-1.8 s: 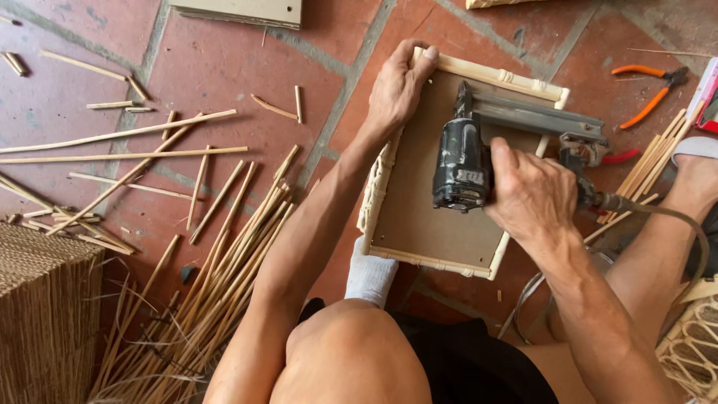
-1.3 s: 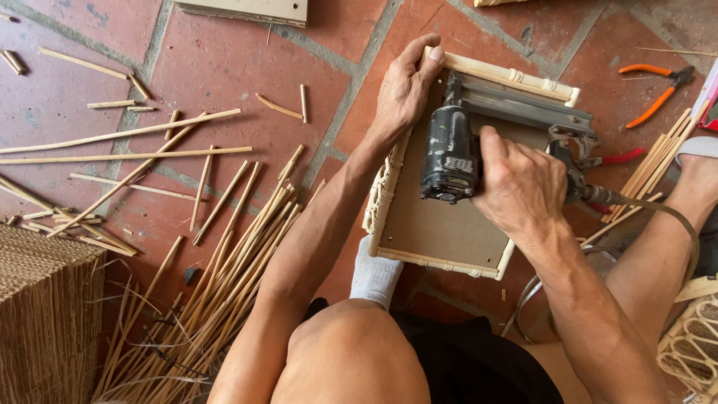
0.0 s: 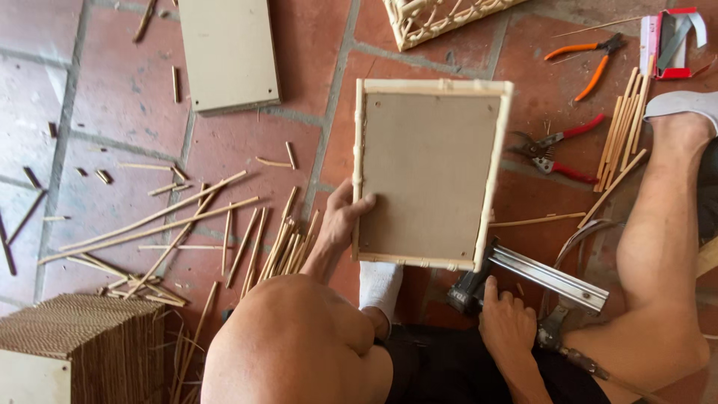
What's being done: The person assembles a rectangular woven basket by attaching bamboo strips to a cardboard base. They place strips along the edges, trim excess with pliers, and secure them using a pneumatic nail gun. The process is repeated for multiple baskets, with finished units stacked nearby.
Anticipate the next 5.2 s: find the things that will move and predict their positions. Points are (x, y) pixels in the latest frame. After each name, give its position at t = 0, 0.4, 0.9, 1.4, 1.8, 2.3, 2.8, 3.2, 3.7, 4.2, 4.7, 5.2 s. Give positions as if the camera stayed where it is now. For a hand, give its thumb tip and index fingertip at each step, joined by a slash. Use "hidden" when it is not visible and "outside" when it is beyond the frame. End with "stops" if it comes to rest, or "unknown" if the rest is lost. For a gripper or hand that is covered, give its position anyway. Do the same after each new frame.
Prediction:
rectangular woven basket with board base: (429, 174) (470, 187) (390, 193) (413, 206) (432, 196) (429, 201) (446, 172) (440, 164) (409, 179) (401, 180) stops
pneumatic nail gun: (516, 294) (516, 297) (495, 285) stops
pair of long bamboo strips: (155, 222) (155, 222) (155, 222) (155, 222) (155, 222) (155, 222) (155, 222) (155, 222) (170, 203) (311, 232) (344, 244) (339, 248)
short bamboo strip: hidden hidden hidden (601, 205) (524, 171) (425, 127) hidden hidden hidden hidden hidden hidden
left hand: (373, 198)/(372, 182) (366, 227)/(370, 192) (382, 147)/(391, 135) (414, 160)/(418, 124) (436, 180)/(432, 151) (429, 180)/(432, 156) (262, 202)/(259, 198) (179, 214)/(174, 189) (190, 198)/(186, 193) (359, 232)/(361, 221) (378, 236)/(382, 224) (387, 242)/(385, 226)
right hand: (489, 314)/(495, 280) (484, 315)/(492, 277) (599, 203)/(599, 197) (581, 176)/(601, 179) (587, 199)/(592, 194) (467, 138)/(466, 136) (567, 168)/(564, 169) (513, 185)/(512, 184) (491, 175)/(496, 168) (527, 224)/(528, 215) (434, 233)/(436, 221) (438, 229)/(443, 217)

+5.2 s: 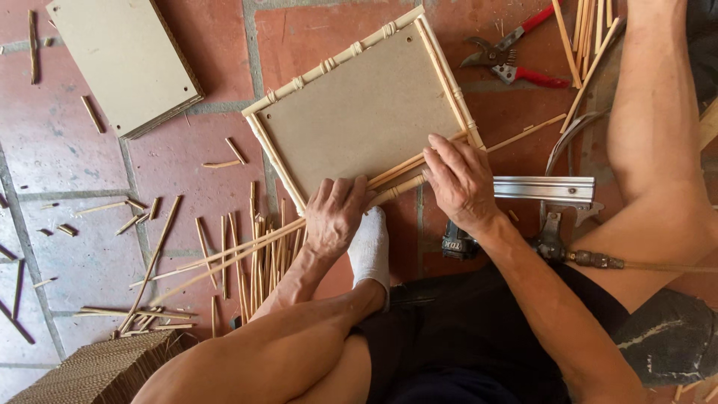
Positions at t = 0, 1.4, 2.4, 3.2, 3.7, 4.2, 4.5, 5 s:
rectangular woven basket with board base: (361, 118) (374, 109) (366, 112) stops
red-handled pruning shears: (507, 59) (507, 59) (505, 64) (483, 136) (477, 135) (470, 121) (627, 37) (483, 15)
pair of long bamboo strips: (309, 219) (317, 201) (296, 188) (410, 76) (421, 94) (336, 118) (163, 180) (166, 182)
left hand: (371, 195)/(362, 178) (333, 202)/(324, 196) (294, 192)/(288, 189) (424, 71)/(415, 75) (456, 89)/(448, 80) (436, 78)/(430, 76) (238, 117)/(234, 112) (238, 152)/(232, 142)
right hand: (423, 164)/(424, 149) (473, 126)/(475, 124) (509, 102)/(516, 24) (465, 157)/(468, 156) (458, 160)/(462, 152) (454, 147)/(458, 143) (582, 58)/(591, 64) (481, 39)/outside

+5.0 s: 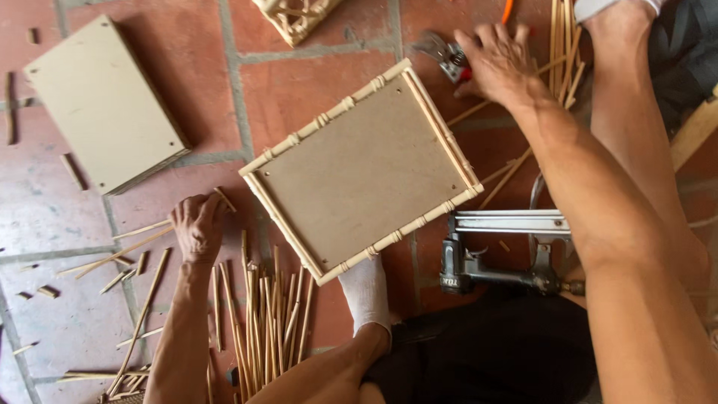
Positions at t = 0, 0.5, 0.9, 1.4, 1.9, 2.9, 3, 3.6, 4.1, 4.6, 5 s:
rectangular woven basket with board base: (361, 171) (355, 165) (329, 176) (319, 174) (335, 183) (337, 186) (339, 187) (338, 186) (340, 183) stops
pneumatic nail gun: (494, 256) (494, 256) (494, 256) (494, 256) (494, 256) (494, 256) (494, 256) (507, 259) (466, 161) (448, 154) (446, 155)
red-handled pruning shears: (454, 62) (466, 33) stops
cut bamboo strip: (482, 107) (495, 88) (500, 26) (211, 147) (281, 132) (306, 130) (309, 129) (293, 138) stops
left hand: (225, 198)/(218, 189) (336, 119)/(317, 99) (341, 121)/(317, 96) (341, 136)/(317, 115) (342, 147)/(312, 126) (348, 127)/(360, 114) (363, 122)/(366, 112) (362, 116)/(379, 100) (363, 126)/(382, 98) (371, 124)/(386, 98) (366, 120)/(386, 96)
right hand: (454, 79)/(453, 25) (504, 81)/(498, 74) (520, 43)/(518, 41) (328, 105)/(321, 105) (338, 127)/(335, 107) (477, 87)/(477, 67) (486, 171)/(483, 156) (525, 276)/(513, 246) (474, 164)/(472, 140) (448, 167)/(462, 141) (443, 175)/(456, 145)

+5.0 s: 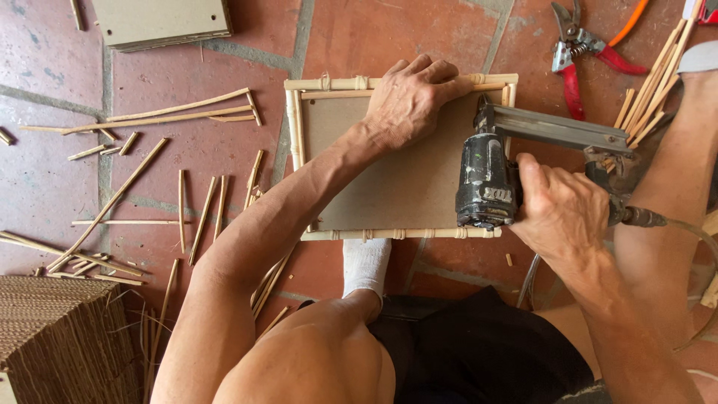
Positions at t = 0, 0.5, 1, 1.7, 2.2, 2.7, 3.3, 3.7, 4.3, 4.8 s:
rectangular woven basket with board base: (399, 157) (411, 159) (416, 157) (424, 145) (427, 143) (428, 142) (421, 157) (351, 88) (390, 150) (429, 157)
pneumatic nail gun: (516, 171) (478, 171) (452, 169) (408, 166) (385, 160) (364, 165) (499, 297) (493, 292) (494, 282) (494, 282)
cut bamboo strip: (402, 91) (408, 92) (415, 90) (416, 81) (414, 79) (417, 78) (424, 85) (270, 89) (391, 225) (421, 225)
cut bamboo strip: (585, 171) (585, 171) (585, 171) (585, 171) (585, 171) (585, 171) (585, 171) (585, 171) (571, 187) (554, 129)
left hand: (435, 96)/(468, 79) (391, 99)/(419, 85) (406, 83)/(400, 79) (329, 77)/(329, 73) (332, 71)/(329, 69) (328, 70)/(334, 71) (401, 99)/(394, 72) (280, 121)/(281, 94) (385, 268)/(397, 236) (350, 106)/(315, 53)
right hand: (495, 187)/(524, 163) (477, 185)/(498, 161) (449, 187)/(474, 156) (422, 182)/(434, 152) (403, 177)/(415, 145) (401, 182)/(399, 154) (480, 321)/(499, 281) (455, 312)/(464, 289) (551, 183)/(554, 204) (580, 149)/(579, 137)

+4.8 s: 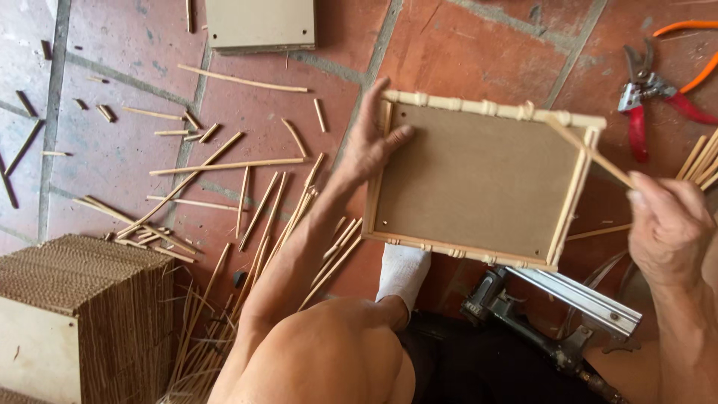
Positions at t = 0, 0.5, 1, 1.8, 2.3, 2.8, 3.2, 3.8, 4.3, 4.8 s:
rectangular woven basket with board base: (477, 182) (478, 182) (465, 188) (457, 184) (460, 179) (464, 180) (464, 180) (474, 180) (481, 178) (482, 173)
pneumatic nail gun: (533, 314) (533, 314) (533, 314) (533, 312) (612, 364) (611, 215) (607, 213) (566, 209) (532, 200) (525, 195)
cut bamboo strip: (460, 247) (457, 251) (446, 256) (444, 252) (447, 246) (447, 248) (446, 248) (455, 249) (456, 250) (455, 243)
cut bamboo strip: (611, 168) (488, 108) (497, 127) (504, 125) (505, 125) (505, 122) (506, 122) (498, 118) (494, 115) (494, 110)
left hand: (407, 126)/(383, 76) (398, 102)/(398, 89) (386, 101)/(392, 93) (517, 135)/(549, 128) (514, 132)/(556, 121) (524, 137)/(557, 120) (525, 138)/(554, 123) (466, 118)/(501, 115) (477, 111)/(491, 102) (413, 84)/(399, 66)
right hand: (634, 193)/(634, 181) (499, 119)/(497, 113) (488, 123)/(495, 98) (526, 323)/(538, 300) (592, 371)/(600, 333) (571, 225)/(613, 207) (566, 228)/(609, 219) (551, 221)/(578, 199) (520, 215)/(546, 193) (513, 215)/(539, 191)

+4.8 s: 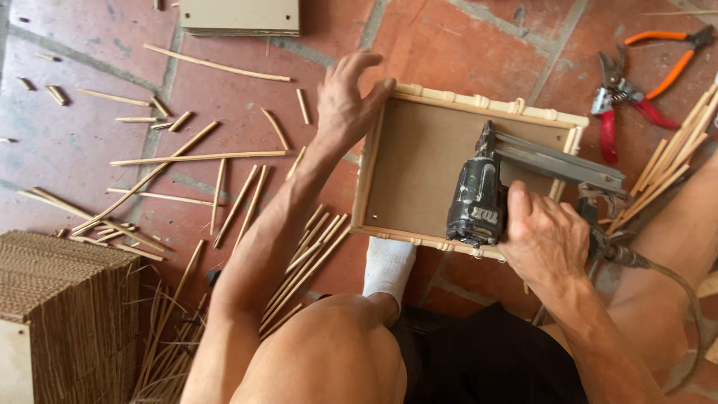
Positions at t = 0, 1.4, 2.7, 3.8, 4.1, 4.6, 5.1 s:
rectangular woven basket with board base: (466, 171) (466, 177) (444, 120) (490, 153) outside outside outside
pneumatic nail gun: (507, 193) (499, 282) (486, 298) stops
left hand: (400, 79)/(386, 60) (383, 92)/(380, 88) (419, 242)/(432, 216) (409, 267)/(413, 259) (442, 203)/(449, 197) outside (641, 226)/(688, 152)
right hand: (493, 212)/(519, 190) (516, 300)/(515, 266) (496, 225)/(502, 211) (522, 250)/(524, 237) outside outside unknown

